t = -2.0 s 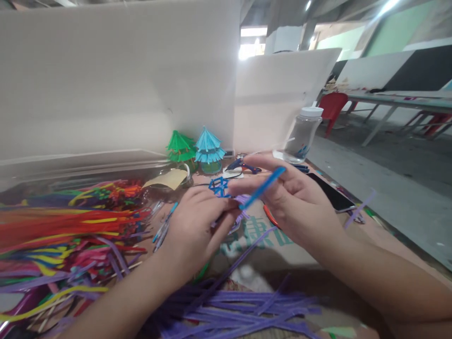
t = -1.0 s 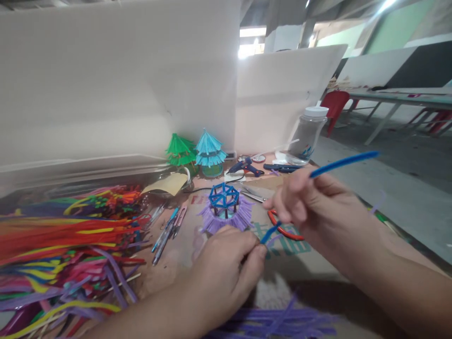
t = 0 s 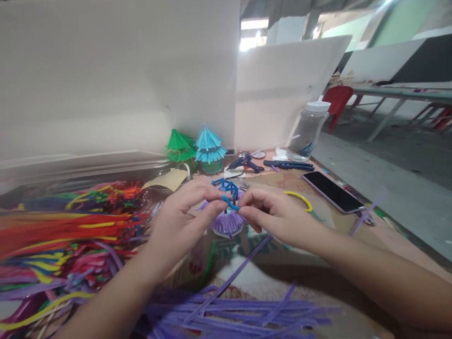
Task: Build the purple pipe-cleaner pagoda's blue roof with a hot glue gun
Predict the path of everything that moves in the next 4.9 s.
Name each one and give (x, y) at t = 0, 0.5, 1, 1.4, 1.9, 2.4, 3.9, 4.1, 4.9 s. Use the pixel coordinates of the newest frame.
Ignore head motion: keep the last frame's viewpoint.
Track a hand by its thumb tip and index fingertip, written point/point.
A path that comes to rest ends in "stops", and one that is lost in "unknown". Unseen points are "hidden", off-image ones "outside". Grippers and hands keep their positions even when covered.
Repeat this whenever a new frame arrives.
blue pipe cleaner: (231, 204) (233, 202) (232, 197) (252, 227) (221, 183) (221, 183) (236, 158) (238, 153) (242, 161)
left hand: (223, 201)/(225, 197) (217, 198)/(219, 201) (210, 191)/(211, 196) (214, 197)/(215, 203) (209, 179)/(214, 180) (209, 185)/(215, 179) (196, 187)/(201, 182) (201, 189)/(206, 192) (204, 191)/(209, 193)
right hand: (238, 210)/(240, 217) (243, 205)/(248, 213) (248, 190)/(247, 199) (258, 161)/(259, 168) (239, 193)/(230, 190) (235, 193)/(230, 193) (283, 176)/(277, 171) (281, 206)/(274, 198) (288, 201)/(280, 178)

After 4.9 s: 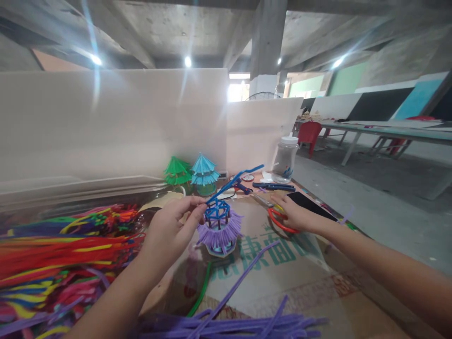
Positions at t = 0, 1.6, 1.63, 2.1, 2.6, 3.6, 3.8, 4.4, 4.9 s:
blue pipe cleaner: (232, 182) (219, 192) (218, 192) (220, 193) (220, 194) (223, 201) (223, 202) (222, 203) (221, 210)
red and yellow scissors: (275, 211) (283, 232) (283, 233) (273, 243) stops
left hand: (203, 206)/(207, 208) (205, 209)/(206, 208) (203, 208)/(204, 206) (204, 209)/(205, 205) (206, 210)/(208, 208) (225, 225)/(217, 192) (229, 227)/(219, 194) (212, 202)/(216, 204) (215, 205)/(213, 218)
right hand: (275, 218)/(267, 198) (279, 241)/(276, 231) (280, 241)/(276, 230) (263, 209)/(257, 207) unknown

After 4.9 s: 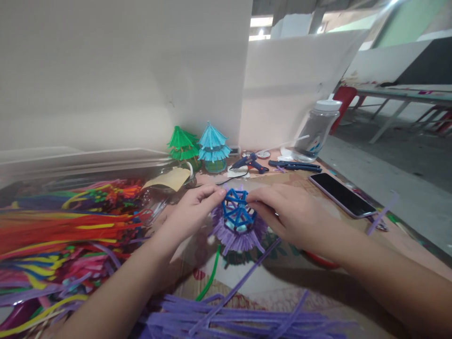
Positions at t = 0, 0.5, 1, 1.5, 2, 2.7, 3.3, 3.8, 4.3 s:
left hand: (228, 190)/(225, 204) (228, 187)/(231, 199) (224, 197)/(225, 193) (219, 197)/(223, 196) (222, 200)/(223, 198) (222, 205)/(222, 206) (221, 192)/(213, 208) (227, 195)/(216, 212) (225, 195)/(212, 213)

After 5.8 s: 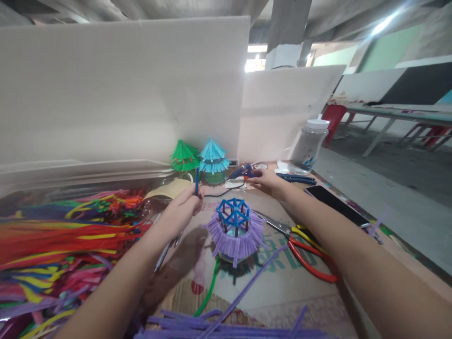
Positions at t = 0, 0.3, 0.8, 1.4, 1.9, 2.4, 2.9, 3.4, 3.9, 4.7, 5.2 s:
blue pipe cleaner: (197, 183) (205, 185) (216, 199) (212, 206) (212, 206) (211, 205) (205, 202) stops
purple pagoda with blue roof frame: (235, 230) (235, 230) (244, 233) (233, 220) stops
dark blue hot glue gun: (246, 172) (251, 168) (288, 167) (292, 200) (291, 200) (291, 201) (295, 193) (291, 198) stops
left hand: (200, 202)/(201, 199) (215, 197)/(213, 204) (231, 216)/(227, 214) (219, 211)/(216, 216) (218, 211)/(216, 216) (217, 211)/(215, 216) (214, 209)/(213, 210) stops
right hand: (247, 180)/(248, 175) (250, 177)/(251, 173) (275, 180)/(273, 183) (279, 217)/(288, 212) (277, 219)/(283, 210) (278, 219)/(287, 213) (288, 211)/(279, 207) (285, 214)/(283, 203) (281, 214)/(284, 203) (284, 214)/(284, 203) (284, 214)/(288, 204)

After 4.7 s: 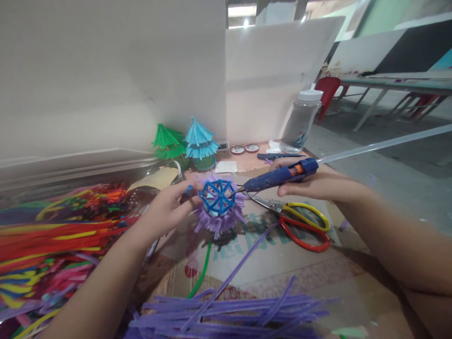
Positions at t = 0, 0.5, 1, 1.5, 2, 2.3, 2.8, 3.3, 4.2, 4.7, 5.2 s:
blue pipe cleaner: (189, 190) (189, 190) (201, 198) (209, 202) (209, 202) (210, 202) (209, 202) (210, 202) (198, 197) (193, 196) (193, 196)
purple pagoda with blue roof frame: (219, 203) (219, 204) (224, 207) (226, 209) (226, 210) (227, 210) (227, 210) (227, 210) (224, 209) stops
dark blue hot glue gun: (281, 175) (280, 177) (276, 189) (276, 191) (275, 192) (276, 192) (276, 192) (277, 192) (287, 176) (282, 181) (283, 181)
left hand: (201, 196)/(202, 196) (201, 197)/(200, 198) (211, 201)/(206, 207) (216, 205)/(216, 207) (217, 206)/(214, 209) (216, 207)/(215, 208) (216, 206)/(214, 208) (217, 208)/(215, 210) (212, 204)/(208, 207) stops
right hand: (272, 194)/(273, 183) (273, 194)/(278, 183) (264, 213)/(269, 200) (262, 215)/(266, 197) (260, 215)/(266, 197) (260, 216)/(268, 199) (267, 216)/(267, 200) (263, 217)/(262, 194) (281, 197)/(269, 192) (274, 203)/(265, 186) (273, 200)/(268, 185)

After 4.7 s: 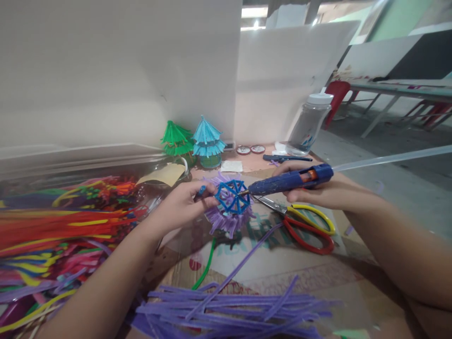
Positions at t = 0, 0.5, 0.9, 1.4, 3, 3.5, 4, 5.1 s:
blue pipe cleaner: (201, 191) (201, 191) (198, 189) (189, 182) (170, 169) (155, 148) (204, 170) (214, 170)
purple pagoda with blue roof frame: (230, 204) (230, 204) (228, 203) (224, 201) (215, 195) stops
dark blue hot glue gun: (292, 181) (292, 181) (294, 180) (288, 175) (248, 152) (243, 156) stops
left hand: (218, 199)/(214, 202) (218, 199)/(214, 201) (215, 197)/(211, 200) (211, 197)/(205, 198) (190, 180)/(186, 171) (158, 156)/(175, 164) (201, 179)/(203, 185) (194, 181)/(199, 178)
right hand: (282, 202)/(273, 185) (281, 199)/(276, 185) (288, 201)/(282, 190) (280, 189)/(276, 181) (246, 159)/(249, 158) (257, 165)/(261, 165) (223, 182)/(210, 175) (234, 167)/(228, 170)

